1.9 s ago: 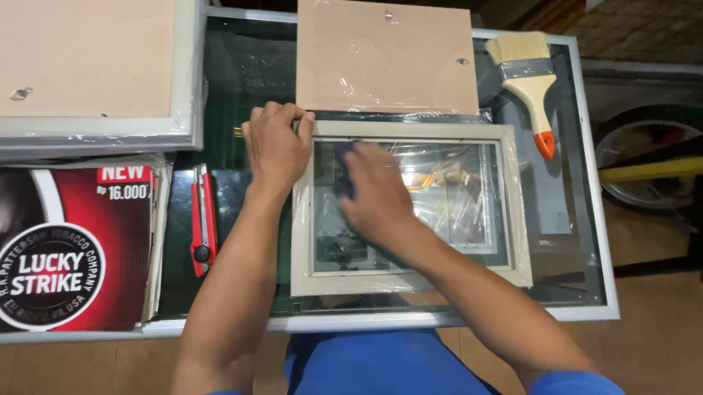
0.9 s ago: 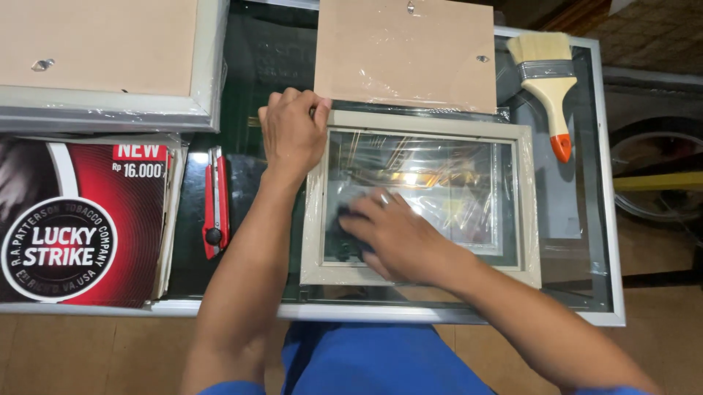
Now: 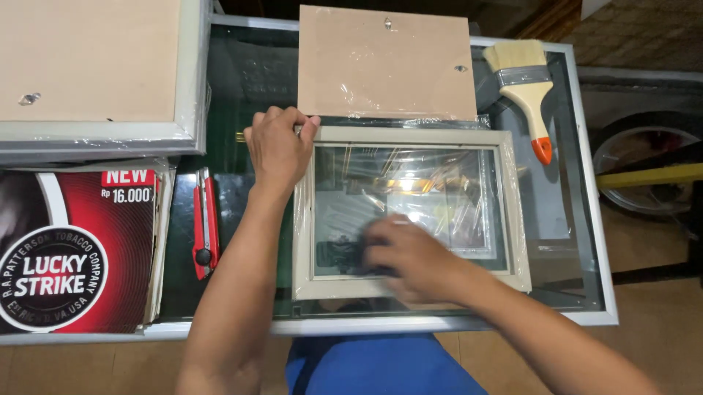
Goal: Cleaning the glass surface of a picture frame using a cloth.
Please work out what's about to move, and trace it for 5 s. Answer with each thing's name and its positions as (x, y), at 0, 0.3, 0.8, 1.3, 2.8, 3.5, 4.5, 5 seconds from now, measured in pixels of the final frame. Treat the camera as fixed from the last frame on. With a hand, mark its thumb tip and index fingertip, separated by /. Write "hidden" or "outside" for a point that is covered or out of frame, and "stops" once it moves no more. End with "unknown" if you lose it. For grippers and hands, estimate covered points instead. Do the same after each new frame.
dark blue cloth: (372, 248) (479, 207) (428, 187) (329, 165) (327, 153) (445, 235) (321, 218) (402, 185)
right hand: (383, 282)/(371, 265) (473, 228)/(473, 202) (422, 214)/(420, 181) (326, 192)/(328, 151) (324, 177)/(321, 158) (433, 247)/(440, 248) (317, 240)/(322, 228) (390, 203)/(399, 187)

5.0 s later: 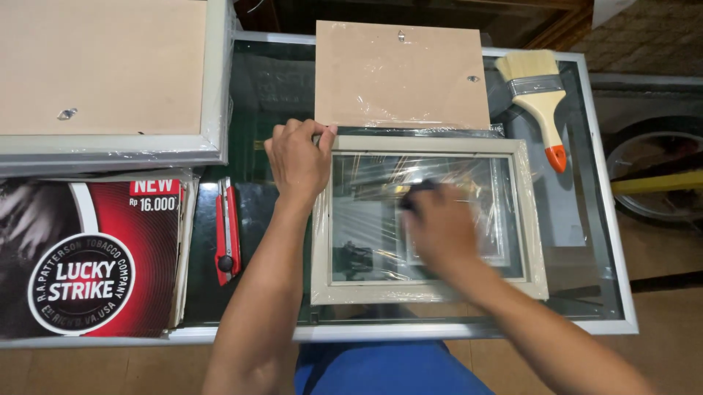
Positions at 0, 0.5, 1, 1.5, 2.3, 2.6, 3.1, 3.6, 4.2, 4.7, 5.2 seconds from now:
dark blue cloth: (418, 196) (502, 194) (347, 156) (343, 219) (350, 158) (392, 164) (491, 169) (515, 230) (426, 261) (422, 231) (342, 191)
right hand: (407, 214)/(415, 198) (453, 206)/(459, 194) (360, 172)/(363, 161) (349, 241)/(339, 230) (352, 181)/(347, 164) (393, 186)/(390, 165) (495, 186)/(493, 167) (524, 247)/(512, 229) (433, 281)/(422, 276) (428, 254)/(414, 235) (342, 216)/(341, 177)

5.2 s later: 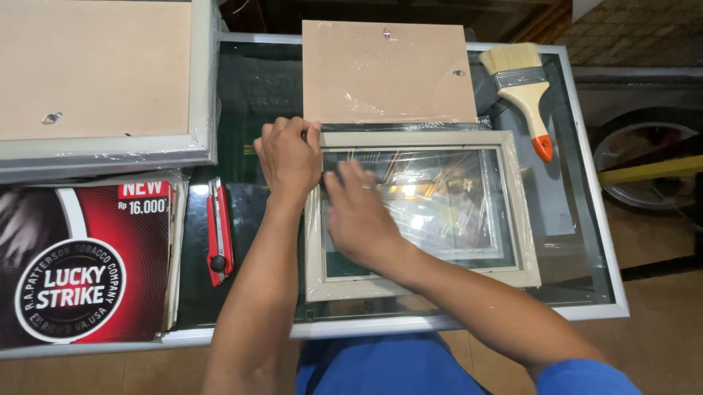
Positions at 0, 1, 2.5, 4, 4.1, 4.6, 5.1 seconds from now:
dark blue cloth: (332, 184) (378, 175) (346, 161) (489, 209) (499, 215) (332, 227) (500, 220)
right hand: (333, 209)/(330, 171) (372, 193)/(375, 169) (338, 194)/(333, 161) (499, 228)/(491, 195) (512, 238)/(500, 203) (350, 264)/(328, 220) (515, 246)/(501, 205)

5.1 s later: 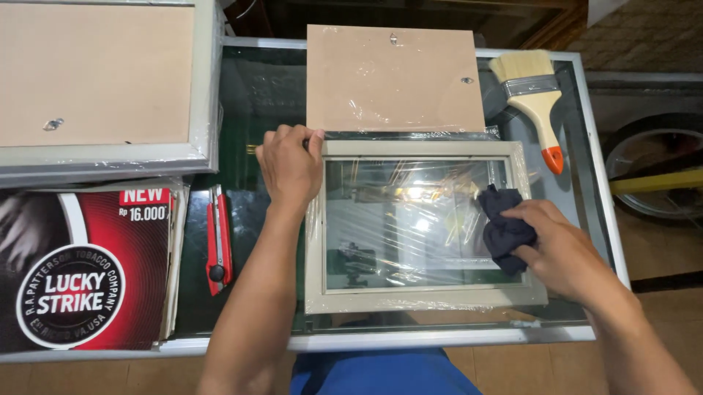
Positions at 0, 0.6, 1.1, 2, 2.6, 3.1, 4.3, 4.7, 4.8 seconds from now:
dark blue cloth: (504, 227) (406, 211) (352, 198) (337, 198) (437, 208) (356, 210) (495, 227) (357, 238) (328, 236)
right hand: (520, 254)/(505, 211) (425, 238)/(408, 197) (372, 230)/(350, 192) (361, 222)/(335, 192) (452, 236)/(436, 189) (375, 235)/(356, 191) (508, 252)/(493, 201) (375, 272)/(357, 212) (342, 268)/(326, 212)

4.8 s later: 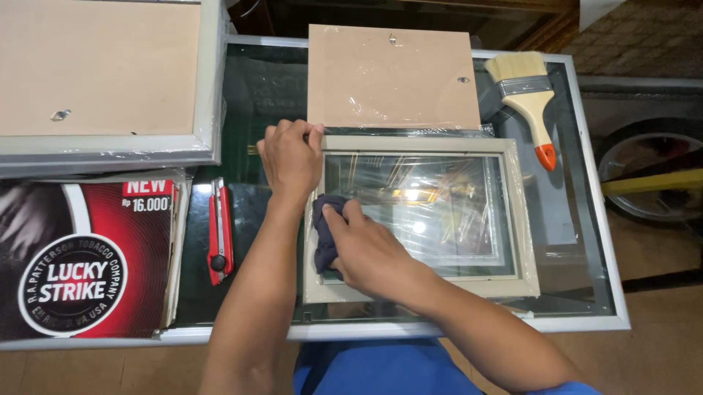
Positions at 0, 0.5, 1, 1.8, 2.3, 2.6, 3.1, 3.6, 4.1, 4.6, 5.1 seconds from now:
dark blue cloth: (328, 230) (460, 229) (424, 221) (337, 224) (334, 164) (428, 171) (533, 273) (353, 272) (496, 246) (420, 215) (336, 212)
right hand: (341, 263)/(327, 207) (470, 262)/(460, 206) (437, 259)/(429, 205) (362, 243)/(340, 214) (348, 185)/(334, 162) (444, 191)/(427, 168) (546, 275)/(517, 260) (350, 276)/(352, 271) (497, 251)/(493, 239) (424, 224)/(412, 202) (388, 226)/(378, 203)

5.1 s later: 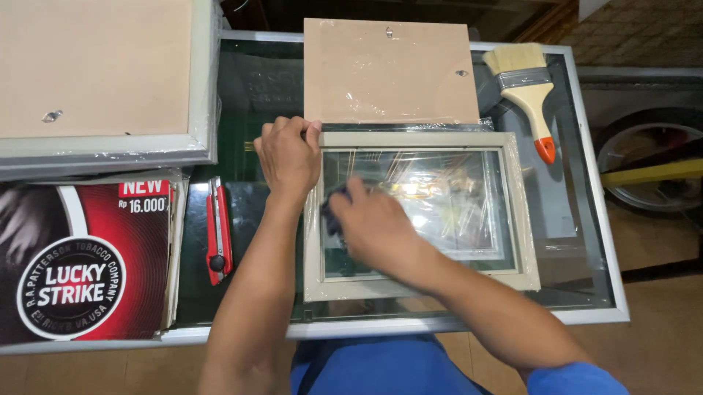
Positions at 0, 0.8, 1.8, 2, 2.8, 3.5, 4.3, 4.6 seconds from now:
dark blue cloth: (335, 211) (325, 165) (340, 214) (471, 206) (473, 174) (335, 265) (382, 249) (328, 174)
right hand: (388, 223)/(376, 201) (341, 178)/(335, 154) (356, 242)/(347, 210) (479, 222)/(476, 193) (443, 204)/(438, 173) (361, 290)/(336, 261) (399, 265)/(380, 238) (337, 193)/(331, 168)

